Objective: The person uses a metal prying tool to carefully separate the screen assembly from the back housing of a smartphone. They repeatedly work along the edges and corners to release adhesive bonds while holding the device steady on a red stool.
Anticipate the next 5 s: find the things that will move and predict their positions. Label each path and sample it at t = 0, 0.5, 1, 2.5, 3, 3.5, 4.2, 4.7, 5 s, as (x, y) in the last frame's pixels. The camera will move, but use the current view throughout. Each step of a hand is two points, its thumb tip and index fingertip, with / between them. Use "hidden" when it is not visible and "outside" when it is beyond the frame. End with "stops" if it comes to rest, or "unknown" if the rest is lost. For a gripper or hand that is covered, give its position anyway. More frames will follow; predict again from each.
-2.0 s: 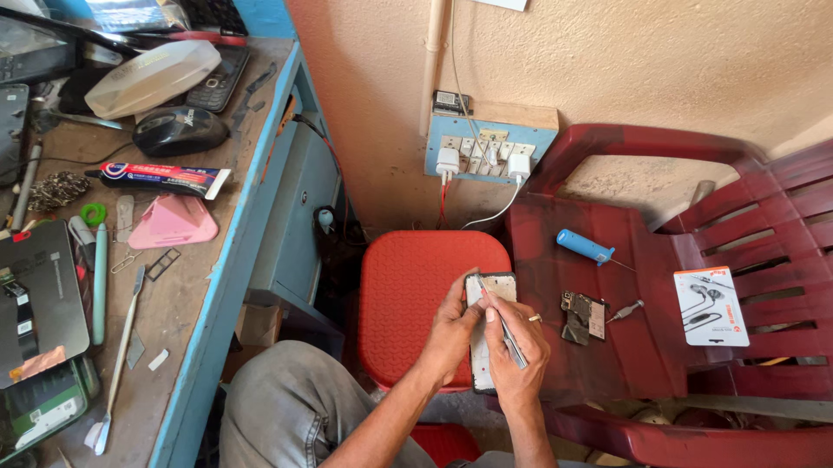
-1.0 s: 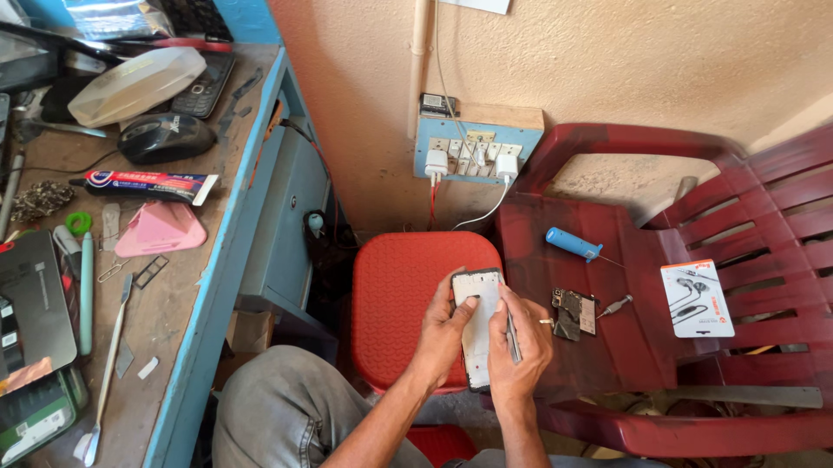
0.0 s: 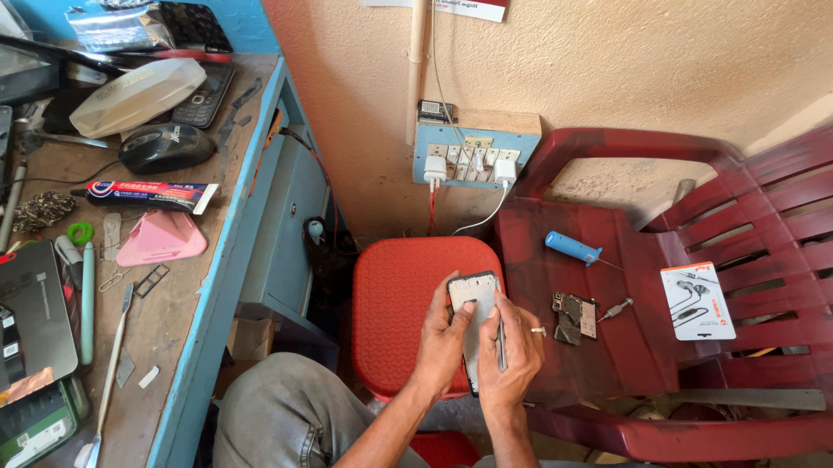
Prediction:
disassembled smartphone frame: (480, 330) (476, 328) (478, 330) (478, 333) (472, 319) (496, 330) (494, 300) (501, 303) (500, 303)
metal prying blade tool: (501, 331) (494, 327) (487, 338) (510, 329) (518, 325) (528, 313) (496, 363) (485, 346) (486, 346)
left hand: (469, 305)/(461, 275) (469, 304)/(462, 278) (467, 306)/(458, 270) (472, 304)/(462, 270) (459, 293)/(448, 262) (464, 307)/(476, 302) (459, 313)/(452, 284) (461, 319)/(461, 285) (461, 318)/(461, 284)
right hand: (493, 313)/(499, 295) (483, 308)/(489, 289) (474, 311)/(475, 293) (501, 307)/(502, 291) (498, 311)/(501, 298) (513, 308)/(507, 296) (478, 337)/(471, 313) (462, 322)/(459, 305) (461, 321)/(459, 305)

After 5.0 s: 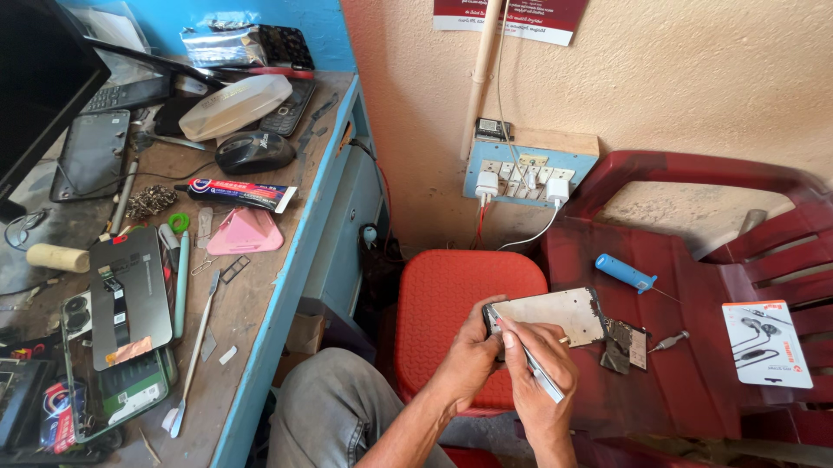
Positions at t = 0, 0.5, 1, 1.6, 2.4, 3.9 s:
metal prying blade tool: (531, 361) (529, 358) (558, 352) (555, 352) (612, 342) (559, 364)
right hand: (507, 335)/(506, 318) (510, 334)/(511, 317) (540, 326)/(540, 310) (538, 328)/(539, 310) (598, 315)/(599, 301) (547, 335)/(551, 318)

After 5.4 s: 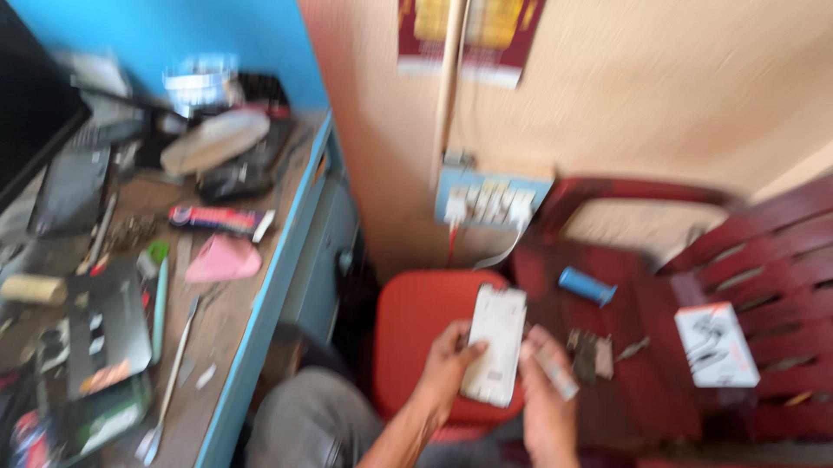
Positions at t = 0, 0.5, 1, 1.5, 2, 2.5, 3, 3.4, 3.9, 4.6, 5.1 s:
metal prying blade tool: (549, 369) (543, 369) (508, 363) (498, 358) (489, 359) (506, 362) (501, 357) (495, 359) stops
left hand: (485, 341)/(485, 328) (472, 329)/(475, 319) (475, 332)/(476, 327) stops
right hand: (529, 351)/(534, 333) (519, 358)/(529, 337) (496, 343)/(496, 325) (487, 342)/(487, 323) (478, 345)/(479, 323) (492, 340)/(492, 322) (488, 340)/(489, 322) stops

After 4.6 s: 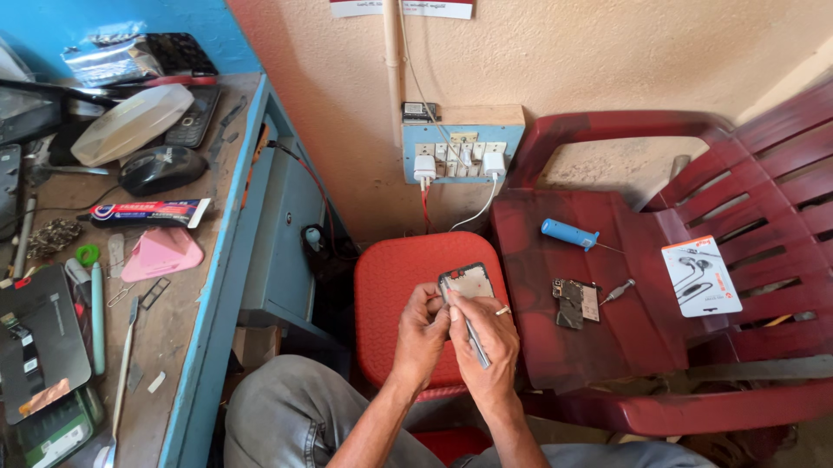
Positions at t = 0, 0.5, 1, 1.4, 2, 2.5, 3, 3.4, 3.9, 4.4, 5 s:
metal prying blade tool: (469, 328) (470, 329) (476, 329) (484, 323) (475, 325) (485, 329) (519, 320) (508, 319) (499, 326) (505, 320) (505, 320)
right hand: (456, 311)/(456, 295) (457, 310)/(456, 293) (456, 312)/(455, 293) (469, 306)/(470, 289) (460, 309)/(460, 290) (465, 314)/(461, 297) (501, 297)/(500, 280) (494, 299)/(495, 281) (484, 303)/(484, 287) (489, 302)/(491, 283) (489, 298)/(490, 281)

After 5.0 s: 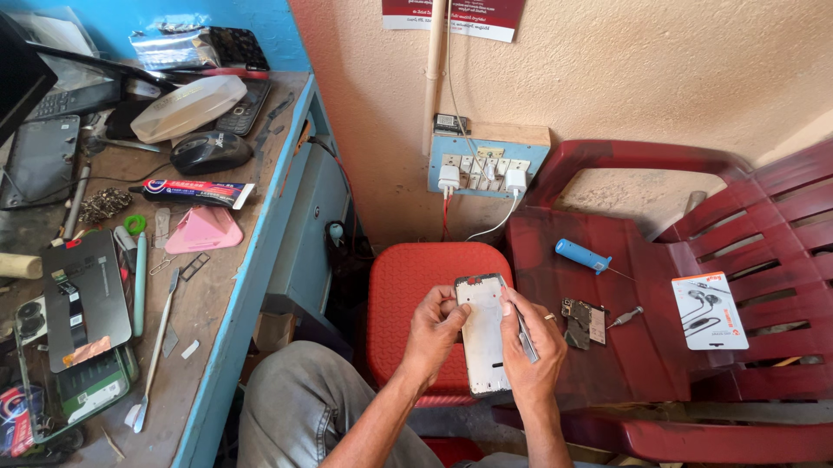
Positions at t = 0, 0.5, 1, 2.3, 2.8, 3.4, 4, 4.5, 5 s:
disassembled smartphone frame: (485, 334) (485, 334) (466, 336) (443, 336) stops
metal prying blade tool: (521, 328) (513, 325) (533, 330) (475, 339) stops
left hand: (465, 306)/(466, 299) (465, 305)/(465, 297) (452, 306)/(449, 299) (428, 310)/(425, 295) (442, 293)/(443, 289) (419, 272)/(416, 278) (433, 303)/(423, 296) (428, 303)/(428, 294) (436, 302)/(443, 292)
right hand: (507, 305)/(509, 288) (499, 308)/(501, 291) (520, 316)/(525, 300) (471, 346)/(490, 344) (470, 349)/(491, 345) (468, 349)/(488, 345) (469, 348)/(486, 347) stops

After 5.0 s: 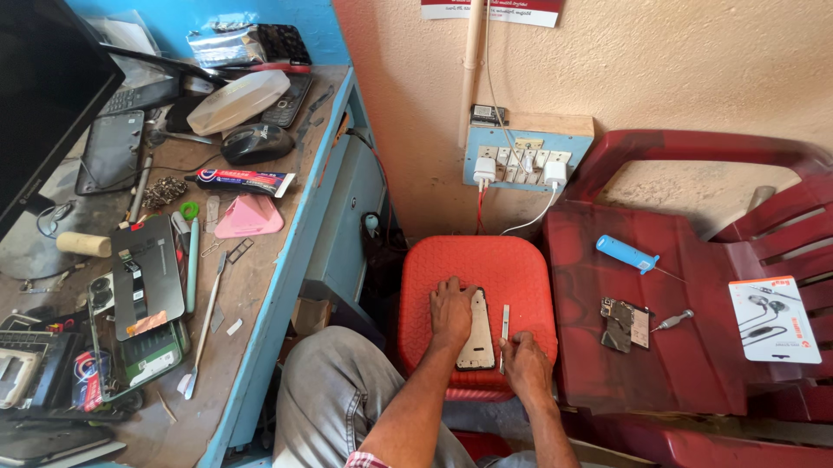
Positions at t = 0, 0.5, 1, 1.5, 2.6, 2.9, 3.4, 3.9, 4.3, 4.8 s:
disassembled smartphone frame: (474, 329) (474, 329) (474, 329) (464, 325) (489, 287) (483, 292) (463, 311) (486, 285) (490, 288) (511, 314)
metal prying blade tool: (504, 337) (503, 336) (503, 337) (501, 340) (501, 340) (501, 340) (501, 340) (506, 337) (518, 339) (566, 334)
left hand: (465, 296)/(473, 286) (463, 294)/(465, 287) (476, 276)/(470, 274) (479, 330)/(449, 292) (480, 280)/(495, 269) (476, 294)/(483, 275) (459, 315)/(452, 301) (478, 290)/(477, 273) (482, 295)/(478, 281) (488, 309)/(494, 303)
right hand: (502, 338)/(518, 339) (499, 337)/(516, 337) (505, 333)/(517, 334) (552, 367)/(555, 357) (530, 378)/(536, 370) (526, 382)/(532, 373) (530, 365)/(533, 357) (498, 352)/(514, 350) (517, 347)/(515, 351) (546, 333)/(541, 329)

